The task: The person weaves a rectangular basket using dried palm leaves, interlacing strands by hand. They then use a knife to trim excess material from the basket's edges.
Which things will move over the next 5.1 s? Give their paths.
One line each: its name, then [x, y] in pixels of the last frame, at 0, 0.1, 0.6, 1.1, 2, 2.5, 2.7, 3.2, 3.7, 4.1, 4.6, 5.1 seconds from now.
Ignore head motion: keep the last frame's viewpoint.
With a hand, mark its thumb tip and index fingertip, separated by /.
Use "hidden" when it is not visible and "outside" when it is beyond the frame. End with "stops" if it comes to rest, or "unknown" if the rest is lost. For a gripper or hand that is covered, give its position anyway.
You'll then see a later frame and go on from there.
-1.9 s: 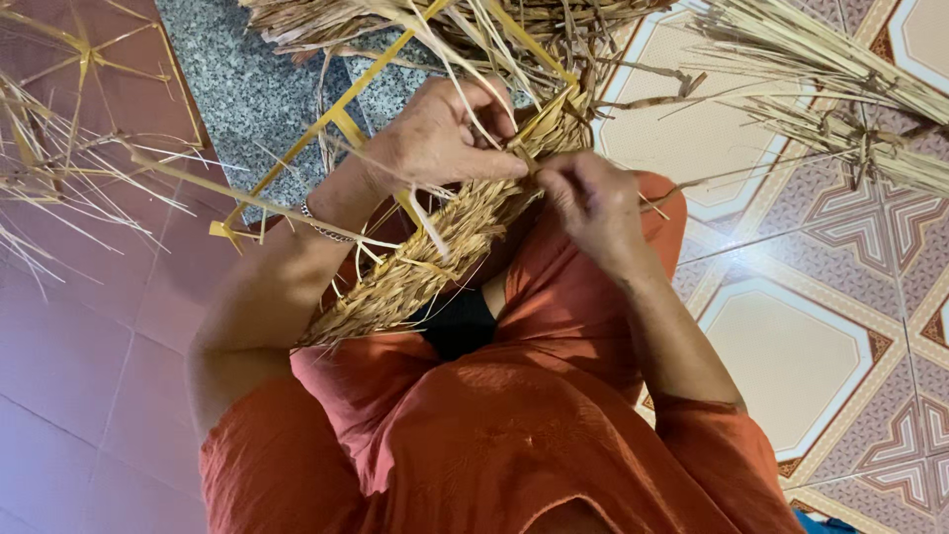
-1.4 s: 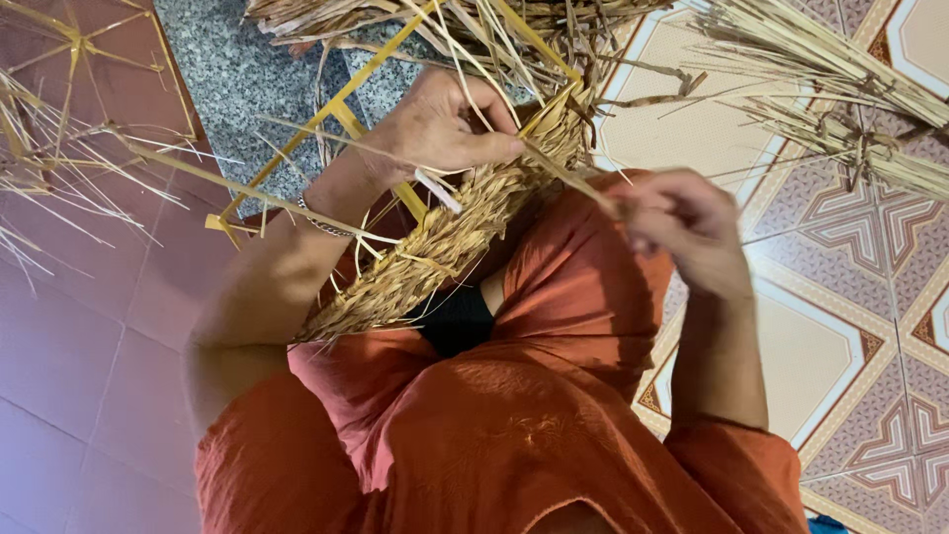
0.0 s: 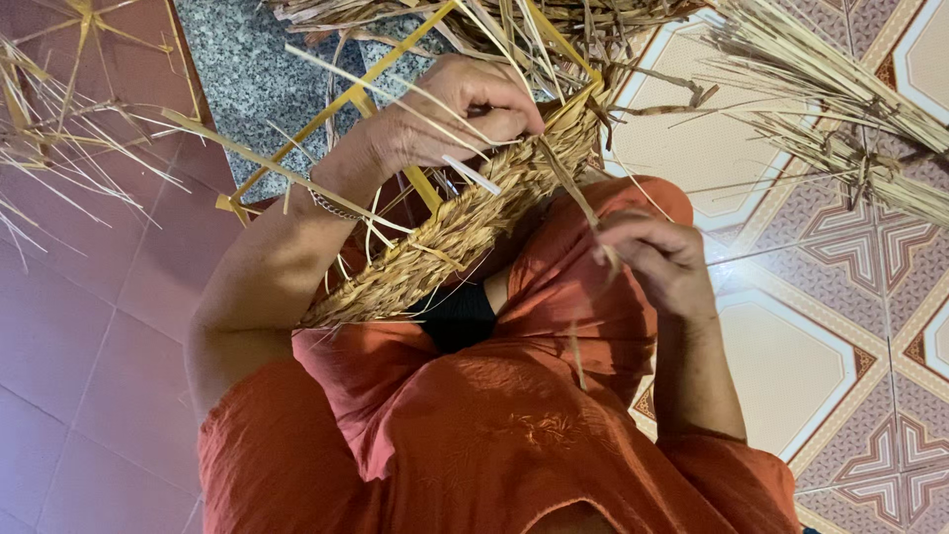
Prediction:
partly woven basket on yellow frame: [437, 230] [437, 230] [440, 228] [442, 222] [437, 222] [445, 225] [446, 225] stops
dried palm leaf strand: [590, 220] [611, 225] [680, 239] [567, 173] [532, 191] [531, 184] [533, 181] [536, 183] [534, 186] [627, 153] [610, 138] [592, 141]
left hand: [523, 123]/[532, 131] [516, 121]/[527, 133] [517, 116]/[521, 112] [489, 103]/[502, 47] [523, 92]/[524, 72] [548, 112]/[540, 89] [549, 98]/[539, 75] [557, 117]/[551, 93] [547, 104]/[559, 93] [532, 139]/[549, 136] [514, 170]/[563, 124] [555, 111]/[551, 119]
right hand: [617, 248]/[605, 238] [634, 265]/[625, 244] [796, 257]/[791, 242] [576, 215]/[594, 238] [565, 125]/[586, 124] [563, 130]/[588, 131] [565, 128]/[588, 129] [567, 126]/[585, 122] [581, 141]/[584, 147] [722, 178]/[722, 181] [660, 172]/[665, 155] [581, 144]/[604, 151]

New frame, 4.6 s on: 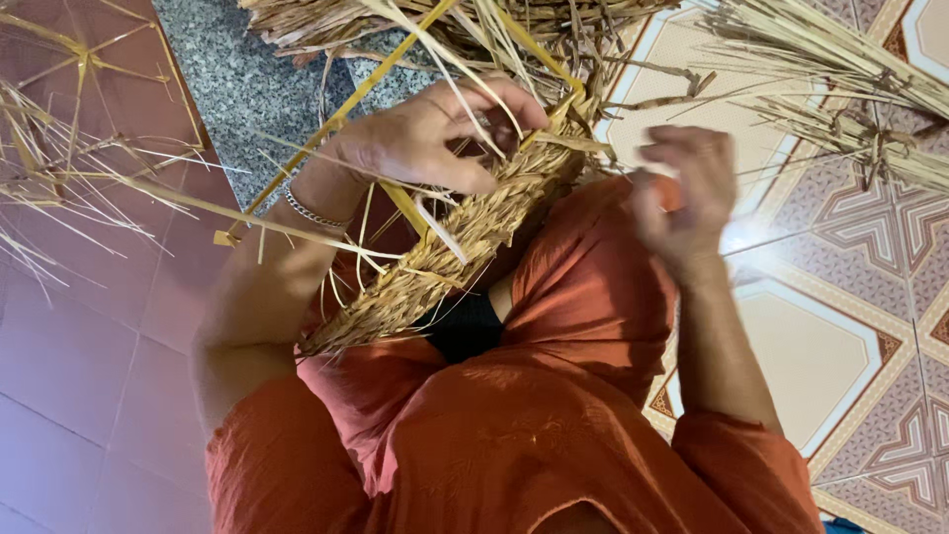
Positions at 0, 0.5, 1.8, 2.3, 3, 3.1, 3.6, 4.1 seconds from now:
dried palm leaf strand: [586, 145] [574, 144] [669, 228] [533, 176] [512, 192] [506, 197] [503, 194] [496, 204]
left hand: [490, 185]/[536, 135] [529, 121]/[527, 128] [519, 130]/[511, 102] [517, 128]/[518, 109] [517, 110]/[502, 90] [519, 119]/[508, 91] [518, 115]/[520, 108] [518, 120]/[516, 113]
right hand: [647, 170]/[650, 154] [562, 148]/[587, 153] [756, 253]/[701, 250] [529, 225]/[566, 279] [545, 126]/[576, 112] [546, 131]/[577, 122] [542, 129]/[559, 120] [532, 136]/[551, 126]

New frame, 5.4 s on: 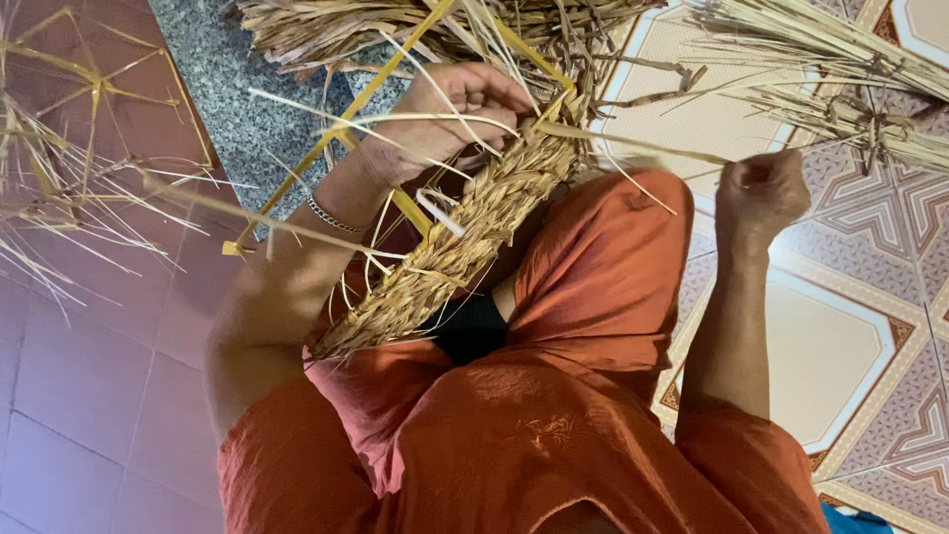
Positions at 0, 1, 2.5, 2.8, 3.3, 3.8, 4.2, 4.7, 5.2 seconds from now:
dried palm leaf strand: [638, 144] [620, 153] [534, 118] [546, 154] [538, 161] [524, 163] [524, 159] [527, 175] [637, 103]
left hand: [509, 130]/[521, 108] [513, 158]/[524, 123] [485, 120]/[520, 79] [491, 86]/[506, 77] [536, 93]/[532, 78] [549, 93]/[550, 67] [543, 93]/[553, 64] [537, 86]/[547, 73] [535, 113]/[552, 101]
right hand: [748, 158]/[755, 163] [668, 149]/[654, 144] [548, 134]/[557, 181] [634, 78]/[596, 105] [560, 109]/[575, 91] [560, 110]/[586, 81] [560, 112]/[571, 97] [598, 111]/[600, 115] [702, 98]/[709, 101]

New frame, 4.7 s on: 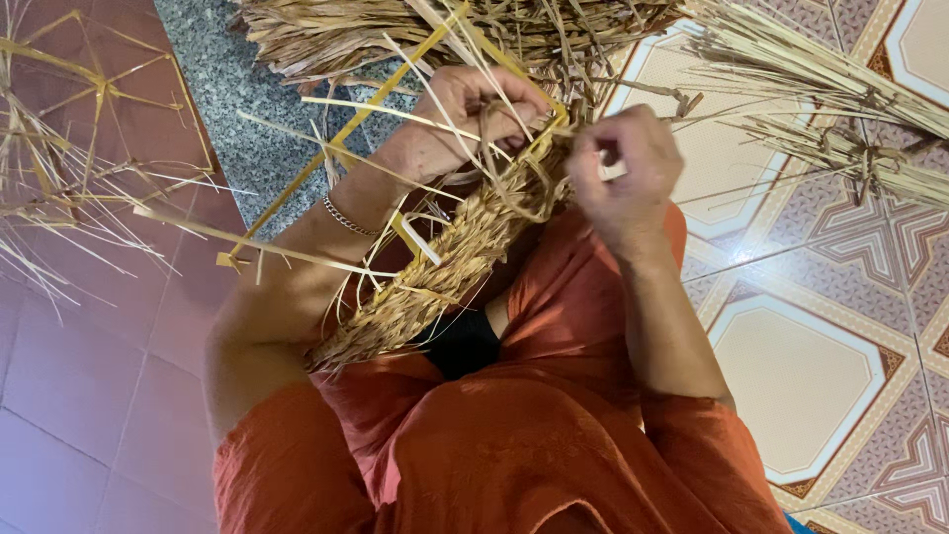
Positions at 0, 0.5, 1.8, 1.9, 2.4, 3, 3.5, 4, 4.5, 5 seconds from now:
partly woven basket on yellow frame: [436, 257] [430, 257] [430, 257] [427, 257] [432, 256] [407, 244] [429, 241] [432, 251] stops
dried palm leaf strand: [519, 200] [630, 131] [584, 141] [602, 154] [666, 180] [550, 127] [559, 131] [544, 134] [555, 143] [547, 147]
left hand: [531, 115]/[541, 102] [527, 141]/[544, 130] [526, 117]/[530, 117] [526, 119]/[535, 107] [526, 120]/[532, 72] [546, 108]/[561, 94] [528, 100]/[528, 83] [515, 113]/[515, 92] [545, 111]/[539, 93] [533, 117]/[539, 95]
right hand: [589, 141]/[592, 145] [694, 129]/[700, 132] [593, 141]/[617, 156] [628, 167]/[631, 159] [712, 187]/[672, 176] [581, 147]/[574, 182] [583, 124]/[594, 108] [562, 121]/[586, 109] [569, 120]/[594, 110] [563, 134]/[572, 119]

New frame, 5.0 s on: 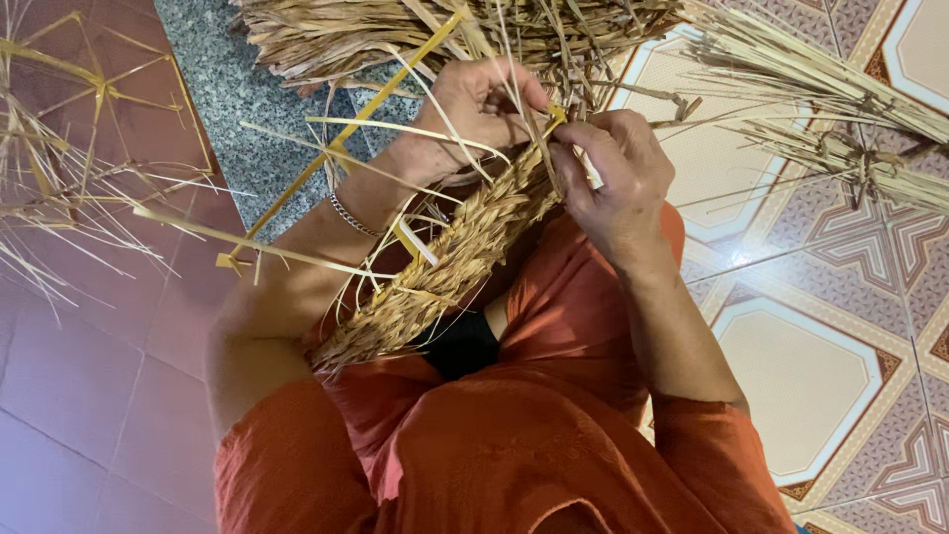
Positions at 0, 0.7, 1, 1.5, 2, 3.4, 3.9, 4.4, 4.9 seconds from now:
dried palm leaf strand: [546, 156] [548, 158] [540, 159] [545, 159] [584, 147] [564, 169] [661, 146] [586, 151] [561, 149]
left hand: [531, 126]/[537, 105] [518, 132]/[532, 123] [511, 138]/[529, 133] [528, 130]/[528, 125] [518, 128]/[538, 117] [537, 148]/[529, 150] [492, 163]/[532, 128] [538, 106]/[542, 50] [513, 92]/[520, 89]
right hand: [561, 144]/[570, 130] [552, 143]/[554, 137] [546, 153]/[549, 145] [558, 150]/[555, 142] [623, 153]/[626, 161] [560, 181]/[575, 189] [696, 198]/[700, 147] [625, 151]/[616, 183] [607, 109]/[596, 117]

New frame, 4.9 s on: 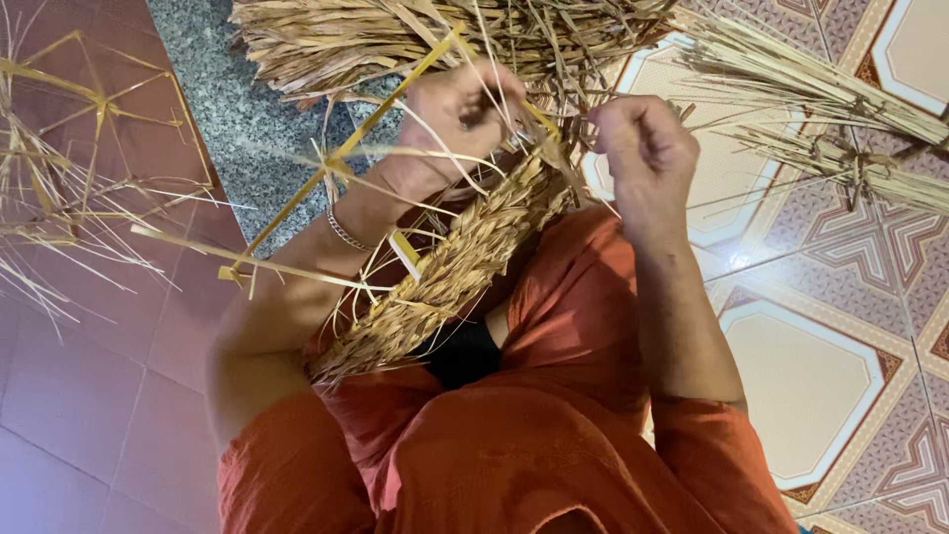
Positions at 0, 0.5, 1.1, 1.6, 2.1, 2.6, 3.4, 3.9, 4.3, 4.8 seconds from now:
dried palm leaf strand: [558, 156] [536, 166] [540, 166] [541, 164] [543, 164] [591, 147] [584, 153] [592, 144] [524, 87] [535, 103]
left hand: [509, 101]/[516, 97] [528, 126]/[513, 106] [539, 130]/[532, 108] [537, 137]/[533, 132] [533, 137]/[539, 130] [523, 132]/[530, 120] [534, 179]/[532, 141] [529, 170]/[532, 151] [524, 122]/[536, 108] [498, 122]/[491, 134]
right hand: [602, 116]/[591, 124] [557, 146]/[573, 136] [554, 148]/[580, 142] [551, 153]/[564, 141] [551, 152]/[566, 138] [631, 146]/[631, 149] [570, 155]/[586, 148] [614, 141]/[618, 157] [557, 61]/[532, 85] [543, 86]/[541, 96]

